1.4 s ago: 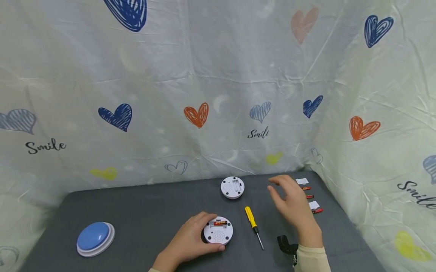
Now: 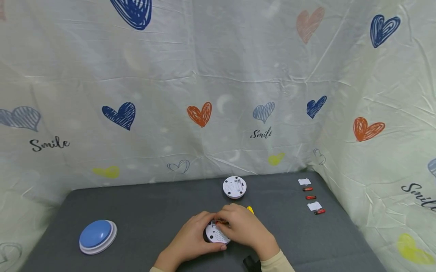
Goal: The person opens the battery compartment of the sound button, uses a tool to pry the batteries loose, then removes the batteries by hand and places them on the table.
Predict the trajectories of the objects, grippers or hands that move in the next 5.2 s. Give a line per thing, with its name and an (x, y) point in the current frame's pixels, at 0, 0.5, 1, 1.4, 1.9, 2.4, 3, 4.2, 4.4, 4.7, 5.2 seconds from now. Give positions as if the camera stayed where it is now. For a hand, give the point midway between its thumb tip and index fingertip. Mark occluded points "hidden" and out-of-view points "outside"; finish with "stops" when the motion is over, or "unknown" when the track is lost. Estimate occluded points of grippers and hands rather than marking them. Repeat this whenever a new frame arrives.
right hand: (204, 220) (204, 221) (209, 215) (212, 216) (212, 215) (211, 218) (211, 218) (278, 191) (288, 193) (301, 201) (308, 212)

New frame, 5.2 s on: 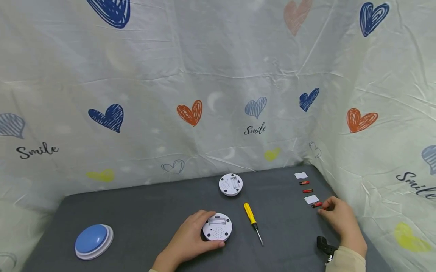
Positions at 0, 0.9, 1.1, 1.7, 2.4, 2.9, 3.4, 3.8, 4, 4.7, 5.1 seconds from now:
white round sound button with dark top: (217, 228) (217, 228) (217, 228) (217, 228) (217, 228) (213, 226) (204, 204) (199, 190) (198, 188) stops
left hand: (208, 224) (208, 224) (208, 224) (208, 224) (208, 225) (203, 220) (192, 201) (189, 186) (189, 183) (186, 184) (179, 197)
right hand: (305, 206) (302, 207) (302, 202) (237, 189) (202, 226) (200, 223) (191, 203) (190, 187) (190, 184) (189, 189) (183, 198)

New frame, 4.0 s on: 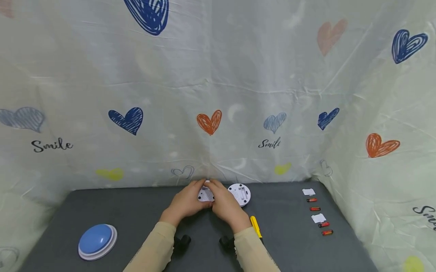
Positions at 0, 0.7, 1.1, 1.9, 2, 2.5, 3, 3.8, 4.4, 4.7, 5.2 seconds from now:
blue and white sound button: (97, 241) (97, 241) (97, 241) (97, 241) (97, 241) (102, 240) (103, 240) (107, 240) (129, 235) (145, 234) (171, 232)
left hand: (197, 189) (194, 189) (187, 202) (129, 225) (116, 229) (81, 237) (84, 236) (90, 236) (115, 232) (132, 230) (158, 228)
right hand: (198, 190) (197, 195) (192, 204) (138, 223) (128, 227) (89, 235) (87, 238) (89, 237) (113, 232) (130, 230) (156, 229)

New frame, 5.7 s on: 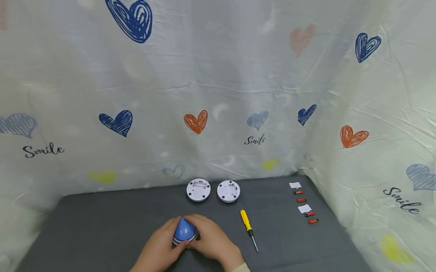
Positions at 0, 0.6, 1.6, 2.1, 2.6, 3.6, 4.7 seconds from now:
blue and white sound button: (185, 232) (201, 236) (202, 235) (202, 235) (203, 235) (202, 230) (205, 234)
left hand: (175, 226) (190, 230) (190, 229) stops
right hand: (173, 226) (188, 230) (190, 230) stops

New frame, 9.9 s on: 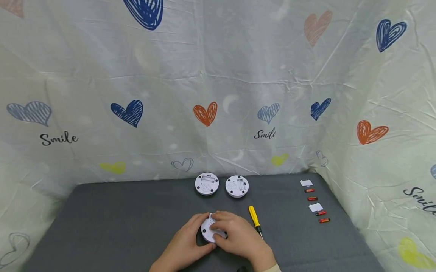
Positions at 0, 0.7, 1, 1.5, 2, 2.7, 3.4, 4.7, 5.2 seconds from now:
white battery cover: (212, 233) (212, 233) hidden hidden hidden hidden (222, 225) (248, 205) (279, 198)
right hand: (201, 228) (200, 229) (200, 229) (198, 232) (200, 232) (201, 227) (209, 221) (234, 206) (264, 198)

